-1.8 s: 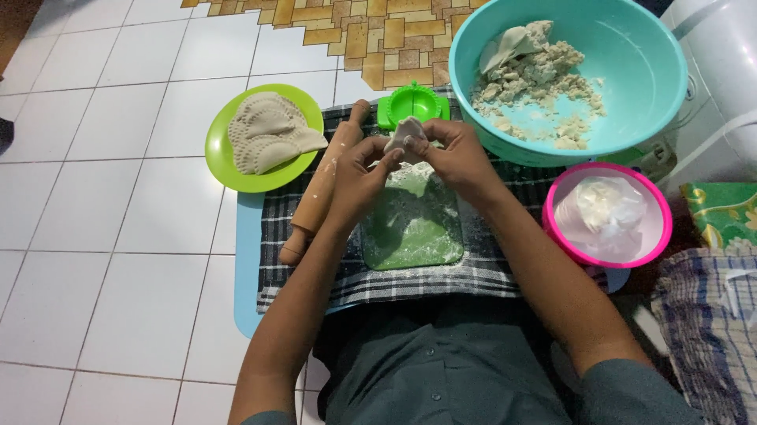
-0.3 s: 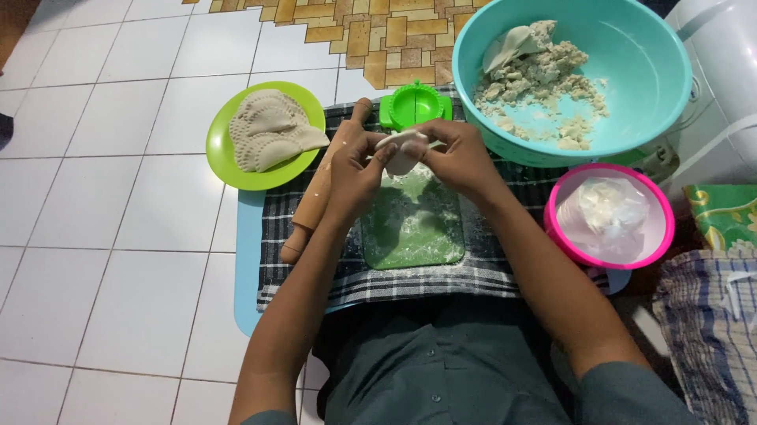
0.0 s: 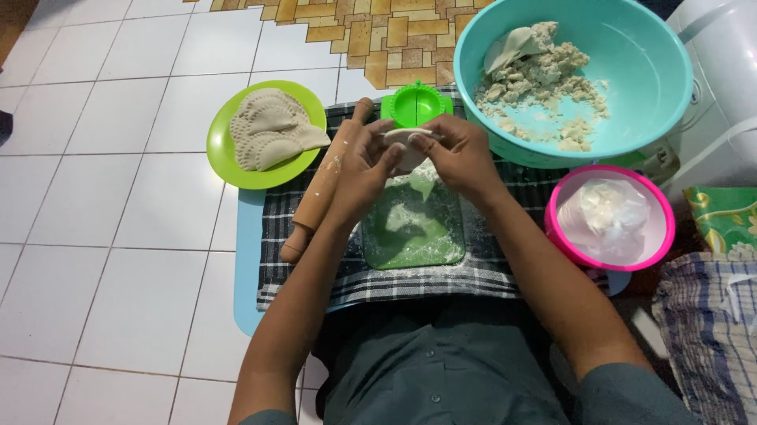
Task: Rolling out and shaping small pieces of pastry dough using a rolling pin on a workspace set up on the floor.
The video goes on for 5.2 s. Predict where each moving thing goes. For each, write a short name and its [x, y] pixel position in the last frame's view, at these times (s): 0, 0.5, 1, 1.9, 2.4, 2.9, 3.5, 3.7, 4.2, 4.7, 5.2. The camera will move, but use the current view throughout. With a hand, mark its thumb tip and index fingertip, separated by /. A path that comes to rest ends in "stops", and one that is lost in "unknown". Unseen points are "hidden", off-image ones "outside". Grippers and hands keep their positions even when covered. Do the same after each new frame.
left hand: [402, 147]/[393, 119] [406, 149]/[390, 121] [397, 144]/[391, 131] [404, 148]/[401, 139] [400, 147]/[380, 113] [400, 150]/[394, 131] [397, 151]/[392, 144] [402, 146]/[400, 141] [394, 146]/[393, 140] [392, 142]/[396, 142] [397, 138]/[401, 140]
right hand: [414, 135]/[414, 133] [420, 130]/[416, 134] [414, 144]/[410, 143] [412, 145]/[409, 145] [412, 136]/[411, 140] [413, 130]/[413, 133] [408, 133]/[409, 125] [411, 135]/[411, 137] [405, 147]/[407, 149] [401, 153]/[405, 153] [403, 154]/[405, 136]

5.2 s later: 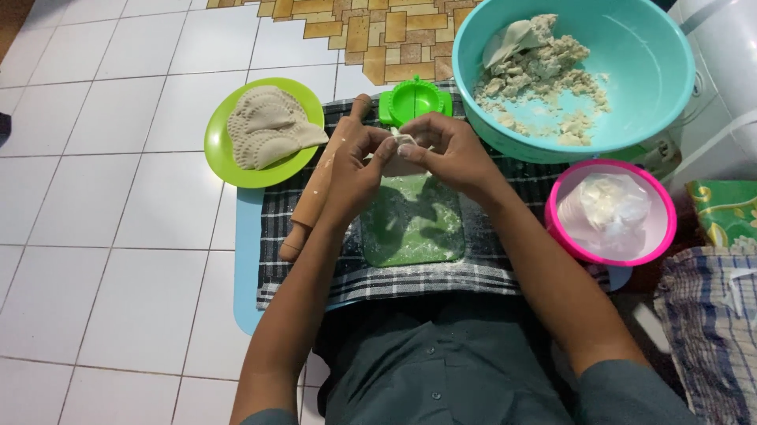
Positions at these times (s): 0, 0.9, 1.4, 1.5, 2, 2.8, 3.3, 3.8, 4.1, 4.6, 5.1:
small piece of pale pastry dough: [402, 152] [408, 141] [399, 146] [400, 147] [401, 145] [413, 133] [403, 138] [397, 141] stops
left hand: [394, 134]/[398, 136] [395, 147]/[395, 145] [378, 138]/[386, 126] [382, 134]/[388, 131] [389, 143]/[385, 128] [378, 136]/[369, 98] [397, 145]/[391, 125] [401, 144]/[395, 132] [394, 137]/[392, 130] [394, 141]/[393, 134] [403, 148]/[397, 148]
right hand: [400, 150]/[402, 133] [408, 137]/[409, 133] [415, 145]/[406, 131] [417, 145]/[406, 131] [408, 143]/[409, 134] [401, 149]/[423, 115] [403, 153]/[406, 108] [403, 149]/[401, 121] [399, 148]/[400, 134] [401, 148]/[396, 148] [399, 144]/[399, 138]

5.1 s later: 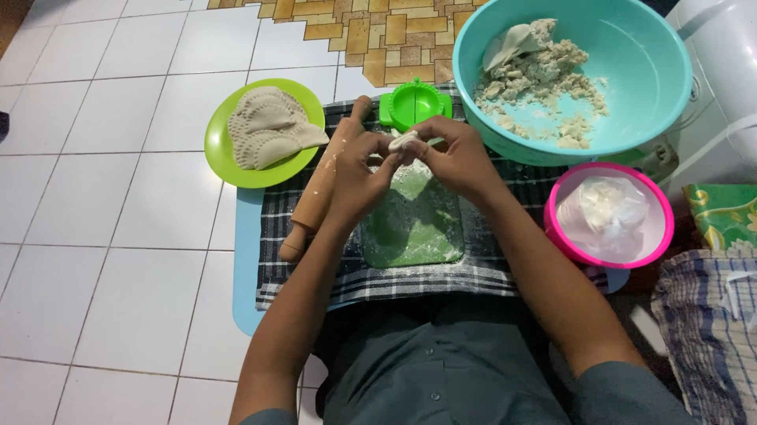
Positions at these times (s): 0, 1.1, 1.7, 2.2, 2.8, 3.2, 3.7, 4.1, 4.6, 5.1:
small piece of pale pastry dough: [405, 145] [406, 149] [409, 131] [405, 129] [397, 141] [403, 149] [405, 147] [406, 153] stops
left hand: [408, 148]/[402, 147] [398, 140]/[400, 140] [402, 140]/[403, 139] [396, 137]/[404, 140] [397, 140]/[397, 148] [406, 143]/[403, 145] [396, 139]/[397, 136] [398, 139]/[398, 122] [398, 141]/[401, 142] [397, 145]/[395, 129]
right hand: [404, 143]/[404, 137] [412, 134]/[405, 130] [414, 136]/[420, 144] [412, 144]/[419, 154] [409, 144]/[416, 152] [411, 143]/[421, 152] [417, 137]/[418, 139] [413, 141]/[410, 141] stops

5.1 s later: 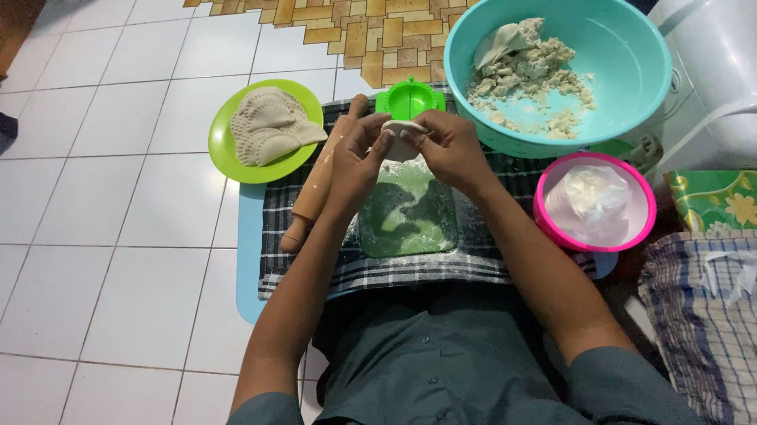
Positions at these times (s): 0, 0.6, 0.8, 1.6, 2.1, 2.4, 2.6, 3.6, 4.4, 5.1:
small piece of pale pastry dough: [402, 139] [401, 136] [396, 130] [396, 123] [392, 127] [400, 128] [394, 135] [394, 148] [400, 146] [401, 148]
left hand: [390, 133]/[388, 118] [392, 139]/[394, 140] [387, 137]/[390, 134] [393, 143]/[390, 132] [385, 134]/[385, 125] [391, 136]/[394, 124] stops
right hand: [409, 131]/[404, 135] [404, 136]/[406, 142] [398, 147]/[404, 148] [402, 143]/[403, 144] [403, 148]/[412, 154] [409, 135]/[419, 145] [406, 141]/[410, 146] [397, 147]/[400, 139] [398, 143]/[401, 132] [408, 129]/[403, 130]

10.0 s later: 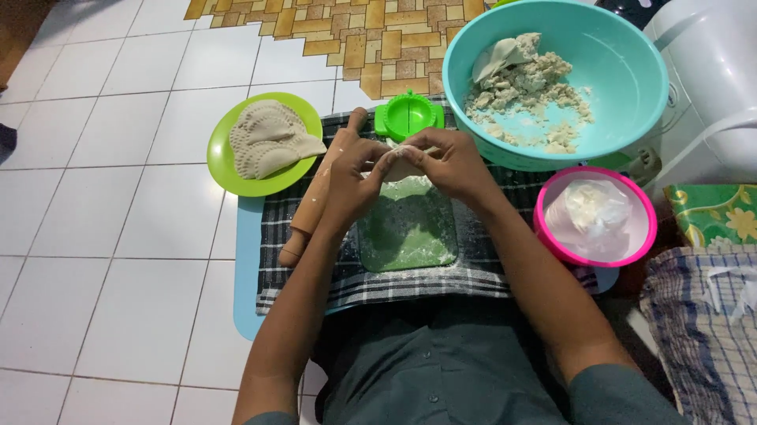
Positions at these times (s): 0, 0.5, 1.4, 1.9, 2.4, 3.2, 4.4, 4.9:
left hand: [395, 155]/[394, 153] [385, 149]/[387, 150] [386, 158]/[382, 142] [401, 161]/[364, 101] [395, 157]/[389, 142] [391, 150]/[389, 130] [390, 158]/[388, 151] [389, 156]/[390, 146]
right hand: [405, 149]/[399, 146] [406, 148]/[405, 131] [412, 141]/[412, 148] [407, 138]/[404, 133] [404, 149]/[405, 148] [408, 155]/[405, 157] [398, 149]/[398, 150] [403, 148]/[401, 146]

